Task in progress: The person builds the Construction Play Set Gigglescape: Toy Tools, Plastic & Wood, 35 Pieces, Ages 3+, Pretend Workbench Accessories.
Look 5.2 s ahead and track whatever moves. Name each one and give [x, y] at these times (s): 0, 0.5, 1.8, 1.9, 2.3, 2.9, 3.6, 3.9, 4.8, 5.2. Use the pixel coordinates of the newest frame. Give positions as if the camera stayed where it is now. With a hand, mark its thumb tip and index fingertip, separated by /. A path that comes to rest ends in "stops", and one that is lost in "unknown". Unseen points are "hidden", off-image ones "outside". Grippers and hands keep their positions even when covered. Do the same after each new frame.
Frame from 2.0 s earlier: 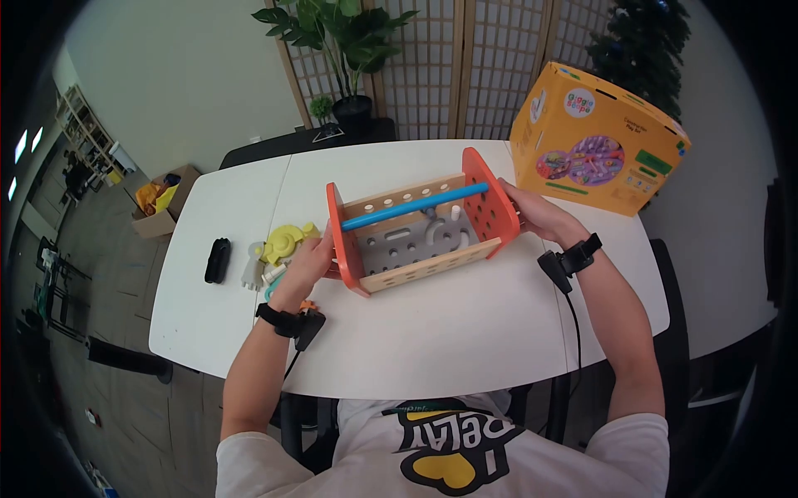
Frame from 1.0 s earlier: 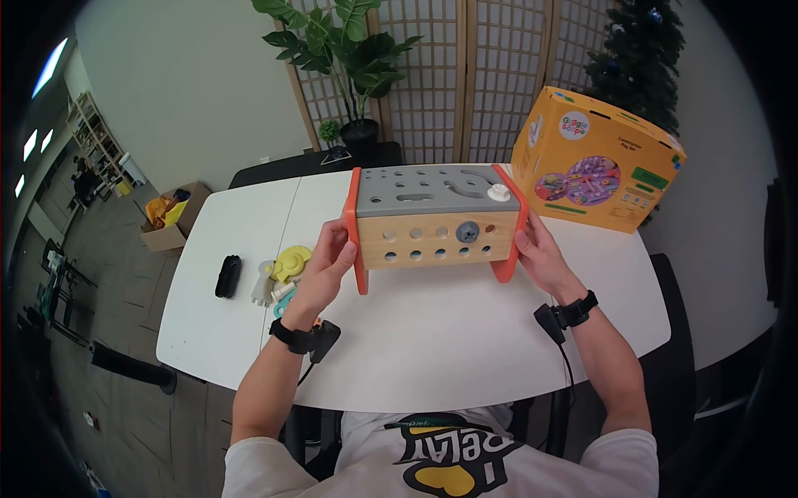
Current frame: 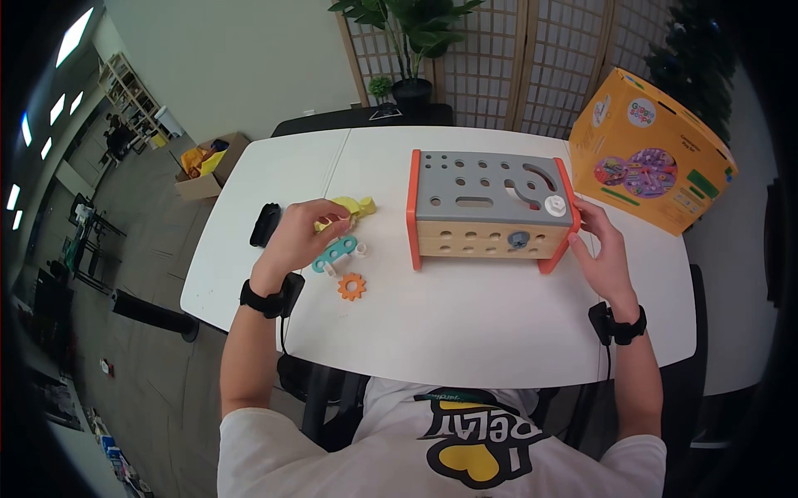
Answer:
orange gear: [352, 286] [352, 286] [359, 283] [369, 279] [390, 251] [464, 266] [473, 248] [473, 248] stops
white toy bolt: [326, 242] [326, 242] [336, 237] [339, 240] [377, 261] [463, 255] stops
left hand: [349, 229]/[349, 218] [330, 280]/[333, 262] [330, 252]/[328, 236] [330, 252]/[328, 238] [373, 278]/[368, 255] [465, 284]/[454, 260] [474, 266]/[479, 207] [475, 268]/[485, 207] [339, 198]/[339, 181] [300, 231]/[308, 209]
right hand: [574, 236]/[576, 201] [538, 237]/[537, 211] [373, 289]/[371, 278] [381, 287]/[377, 273] [407, 271]/[404, 253] [461, 281]/[474, 261] [474, 261]/[484, 246] [478, 260]/[485, 245] [551, 221]/[551, 197] [545, 225]/[541, 199]

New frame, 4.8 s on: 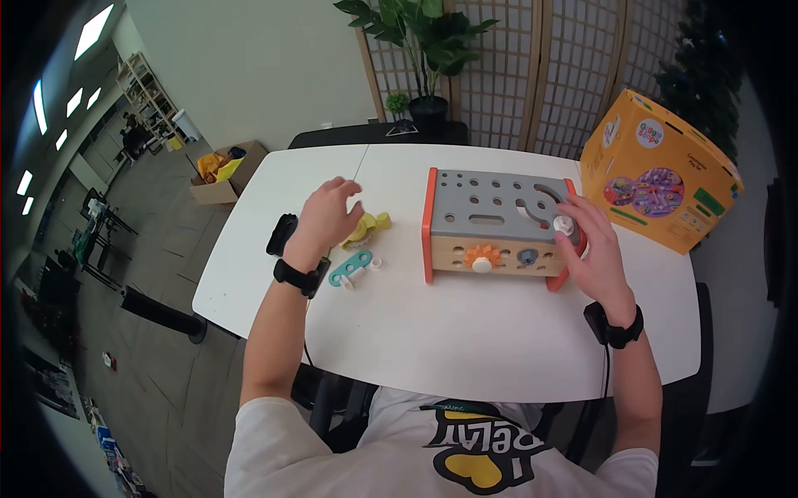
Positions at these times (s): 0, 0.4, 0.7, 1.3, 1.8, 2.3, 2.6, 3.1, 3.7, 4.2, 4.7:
wooden toy toolbox workbench: [499, 224] [499, 224] [499, 224] [499, 224] [499, 224] [507, 234] [515, 236] [515, 237] [518, 235] [525, 229] [506, 237]
white toy bolt: [352, 278] [352, 278] [352, 278] [352, 278] [352, 278] [352, 278] [370, 267] [409, 245] [441, 223] hidden hidden
yellow toy circular saw: [363, 227] [352, 230] [347, 174] [437, 159] [438, 169] [447, 167] stops
left hand: [358, 211]/[358, 195] [318, 241]/[326, 220] [320, 194]/[323, 167] [435, 165]/[431, 126] [436, 182]/[433, 141] [375, 264]/[368, 240] [351, 289]/[351, 275] [401, 257]/[407, 243] [454, 230]/[445, 207] [471, 288]/[460, 198] [427, 205]/[438, 212]
right hand: [560, 239]/[561, 216] [554, 243]/[551, 218] [552, 241]/[546, 218] [548, 239]/[544, 216] [552, 239]/[544, 217] [579, 231]/[564, 212] [585, 224]/[572, 207] [583, 224]/[571, 206] [586, 224]/[578, 201] [586, 226]/[583, 225] [589, 222]/[578, 201]

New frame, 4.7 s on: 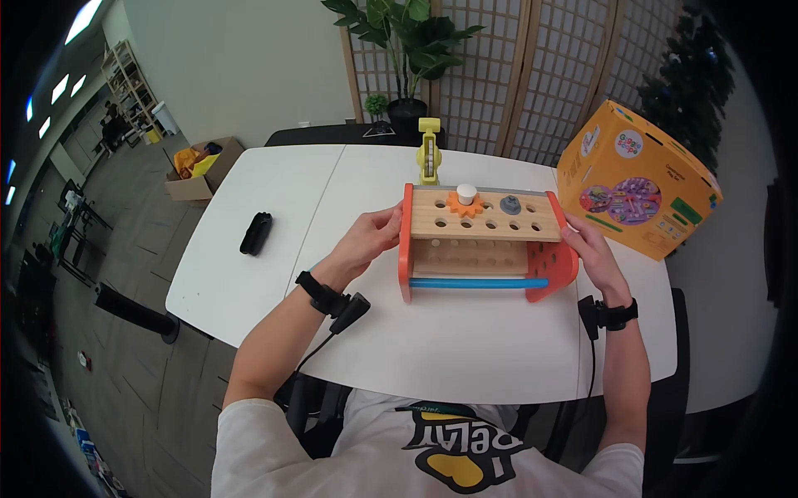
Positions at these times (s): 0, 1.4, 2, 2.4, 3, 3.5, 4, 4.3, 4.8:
white toy nut: hidden [398, 224] [444, 265] [438, 253] [431, 250] stops
left hand: [403, 207]/[414, 214] [397, 239]/[395, 229] [406, 220]/[407, 216] [398, 244]/[398, 243] stops
right hand: [564, 227]/[554, 207] [464, 273]/[458, 245] [450, 269]/[448, 258] [440, 259]/[444, 252] [434, 253]/[434, 249] [434, 254]/[434, 246] [434, 254]/[433, 246] [439, 255]/[432, 244] [440, 258]/[434, 250]

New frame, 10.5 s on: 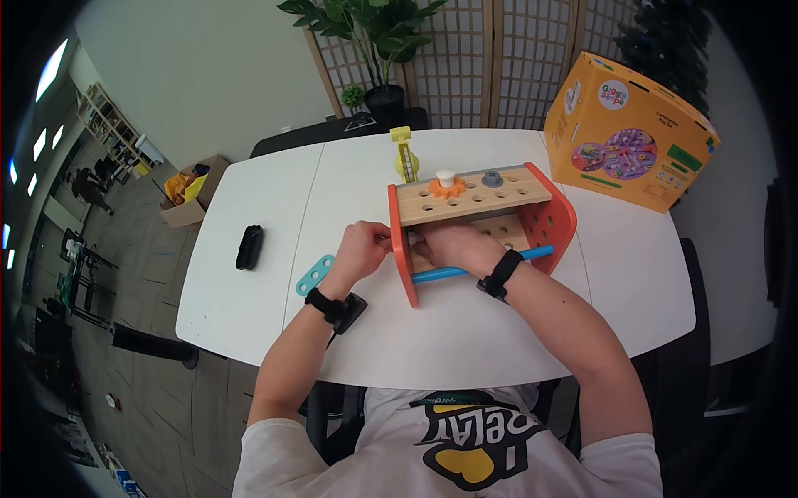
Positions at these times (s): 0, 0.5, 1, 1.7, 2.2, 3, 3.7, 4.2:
wooden toy toolbox workbench: [476, 227] [476, 227] [476, 227] [476, 227] [479, 226] [474, 202] [467, 207] [467, 207]
white toy bolt: hidden hidden hidden [388, 244] hidden hidden [385, 191] hidden
teal three-hole strip: [314, 275] [314, 275] [314, 275] [314, 275] [314, 275] [316, 273] [317, 272] [349, 207]
left hand: [391, 242]/[392, 237] [392, 242]/[393, 236] [392, 241]/[392, 236] [391, 241]/[394, 238] [388, 195]/[399, 220] [401, 230]/[397, 180] [326, 277]/[319, 258] [347, 227]/[355, 200]
right hand: [423, 244]/[420, 235] [422, 245]/[419, 236] [421, 243]/[416, 233] [426, 249]/[424, 238] [557, 162]/[550, 173] [553, 215]/[552, 177] [542, 239]/[550, 179] [541, 237]/[547, 177]

